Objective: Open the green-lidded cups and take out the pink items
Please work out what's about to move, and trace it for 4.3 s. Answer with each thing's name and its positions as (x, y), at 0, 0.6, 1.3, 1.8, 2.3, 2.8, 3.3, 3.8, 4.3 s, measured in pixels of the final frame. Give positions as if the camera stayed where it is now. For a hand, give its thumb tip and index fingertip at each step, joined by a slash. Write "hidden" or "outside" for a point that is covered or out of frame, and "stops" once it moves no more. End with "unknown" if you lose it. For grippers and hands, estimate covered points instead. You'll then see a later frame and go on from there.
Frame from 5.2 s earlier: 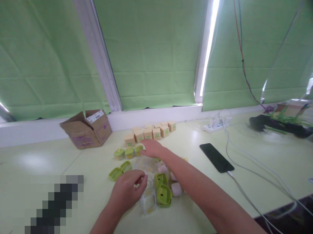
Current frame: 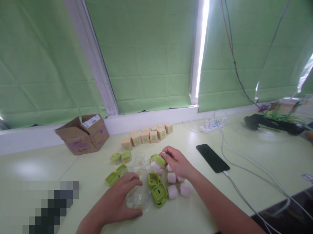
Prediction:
green cup lid: (158, 161) (156, 185) (141, 188) (143, 179) (144, 179) (142, 180) (143, 178) (144, 179) (146, 176)
pink cylinder: (156, 166) (151, 193) (146, 184) (149, 179) (149, 181) (147, 182) (148, 179) (152, 177) hidden
left hand: (136, 206)/(142, 187) (146, 192)/(155, 181) (148, 191)/(146, 176) (142, 184)/(145, 170) (144, 184)/(150, 170) (141, 184)/(148, 171) (142, 184)/(147, 171) stops
right hand: (162, 153)/(163, 158) (150, 176)/(152, 180) (147, 202)/(143, 176) (147, 192)/(143, 173) (145, 196)/(144, 176) (143, 192)/(145, 178) (144, 190)/(145, 176) (148, 187)/(148, 171) (175, 161)/(180, 162)

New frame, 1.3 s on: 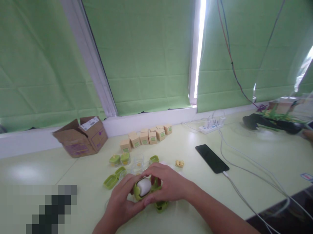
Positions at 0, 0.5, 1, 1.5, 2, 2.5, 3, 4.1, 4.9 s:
green cup lid: (139, 191) (141, 181) (143, 182) (140, 183) (141, 181) (142, 182) (145, 179) (148, 180) (147, 183)
pink cylinder: (144, 187) (148, 182) (148, 183) (146, 185) (147, 182) (150, 179) hidden (189, 175) (189, 175)
small yellow clip: hidden hidden hidden hidden hidden hidden hidden (148, 180) (141, 186)
left hand: (147, 194)/(145, 178) (141, 187)/(144, 172) (143, 186)/(149, 173) (140, 187)/(146, 174) (141, 186)/(146, 173) (143, 188)/(145, 173) (143, 188)/(144, 171) (145, 188)/(146, 173) (147, 188)/(148, 173)
right hand: (146, 205)/(141, 179) (146, 195)/(142, 176) (144, 199)/(143, 178) (142, 195)/(143, 181) (143, 193)/(144, 178) (147, 189)/(147, 173) (174, 162)/(179, 163) (169, 160)/(172, 163) (150, 183)/(151, 182)

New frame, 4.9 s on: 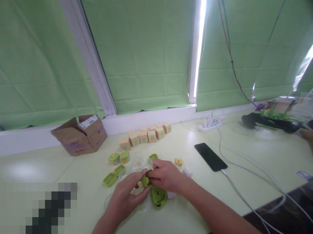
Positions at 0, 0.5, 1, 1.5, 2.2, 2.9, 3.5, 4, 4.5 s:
green cup lid: (146, 181) (146, 182) (145, 182) (146, 182) (148, 194) (154, 215) (160, 220) stops
small yellow clip: (140, 184) hidden hidden hidden (173, 156) (177, 159) (177, 160) hidden hidden
left hand: (146, 186)/(147, 171) (145, 186)/(147, 173) (144, 187)/(147, 173) (144, 187)/(147, 173) (141, 202)/(146, 185) (146, 223)/(157, 206) (144, 216)/(154, 204) (133, 173)/(134, 171) (125, 159)/(124, 149)
right hand: (149, 181)/(150, 180) (149, 181)/(151, 181) (148, 182)/(153, 181) (152, 181)/(153, 181) (172, 156)/(173, 159) (180, 157)/(179, 159) (180, 158)/(180, 159) (175, 154)/(176, 156) (174, 154)/(176, 156)

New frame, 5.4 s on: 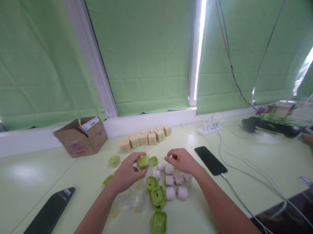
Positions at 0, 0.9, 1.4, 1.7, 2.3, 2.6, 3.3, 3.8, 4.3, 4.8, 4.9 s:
green cup lid: (143, 161) (153, 172) (154, 173) (154, 172) (156, 167) (159, 163) (158, 163) (159, 163) (159, 162) (162, 173) (162, 173)
clear plastic cup: (142, 168) (147, 174) (147, 176) (147, 175) (144, 177) (135, 167) (125, 165) (127, 167) (128, 168) stops
pink cylinder: hidden hidden hidden hidden (152, 175) (156, 169) (155, 170) (155, 170) (156, 169) (158, 180) (158, 181)
left hand: (145, 168)/(147, 155) (154, 180)/(152, 162) (153, 181)/(153, 164) (153, 180)/(153, 164) (149, 180)/(149, 165) (139, 169)/(137, 158) (129, 164)/(127, 165) (130, 165)/(128, 167) (133, 163)/(133, 156) (153, 183)/(162, 168) (155, 185)/(162, 169)
right hand: (166, 158)/(168, 160) (158, 168)/(154, 169) (157, 168)/(155, 170) (158, 168)/(156, 171) (161, 161)/(159, 164) (163, 158)/(162, 160) (162, 158)/(161, 161) (163, 157)/(162, 161) (162, 156)/(162, 160) (157, 166)/(156, 169) (157, 167)/(155, 171)

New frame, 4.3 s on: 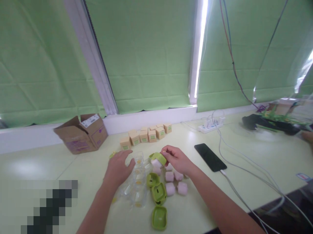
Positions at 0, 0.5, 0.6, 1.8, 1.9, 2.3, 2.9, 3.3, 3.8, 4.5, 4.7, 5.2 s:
green cup lid: (159, 159) (162, 169) (162, 169) (149, 167) (149, 167) (148, 168) (145, 171) (148, 169) (151, 168) (151, 168) (152, 168) (155, 170)
pink cylinder: (156, 165) (158, 176) (158, 177) (154, 168) (154, 169) (153, 169) (150, 171) (155, 166) (172, 150) (193, 168) stops
left hand: (133, 159)/(133, 153) (154, 179)/(162, 164) (155, 180)/(162, 165) (149, 172)/(151, 161) (149, 171)/(151, 161) (148, 172)/(151, 161) (144, 173)/(149, 162) (149, 175)/(152, 159) (149, 174)/(150, 161) (148, 175)/(150, 160) (149, 175)/(150, 160) (152, 177)/(154, 163)
right hand: (162, 153)/(162, 157) (157, 162)/(156, 166) (157, 163)/(155, 167) (151, 177)/(149, 164) (151, 178)/(149, 164) (150, 179)/(148, 164) (149, 177)/(148, 169) (152, 175)/(151, 163) (167, 153)/(170, 150) (188, 163)/(194, 165) (185, 162)/(193, 163) (162, 165)/(161, 165)

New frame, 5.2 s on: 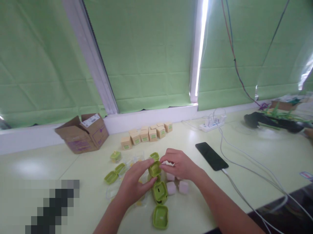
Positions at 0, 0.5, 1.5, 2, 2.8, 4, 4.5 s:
green cup lid: (155, 170) (152, 173) (152, 173) (153, 173) (152, 172) (145, 190) hidden
left hand: (153, 176)/(154, 162) (153, 178)/(155, 163) (153, 178)/(155, 163) (153, 179)/(156, 163) (152, 177)/(155, 163) (139, 198)/(149, 181) unknown
right hand: (162, 164)/(161, 164) (156, 171)/(156, 171) (155, 172)/(157, 173) (156, 172)/(156, 172) (157, 171)/(158, 172) (181, 153)/(180, 156) (179, 152)/(179, 154)

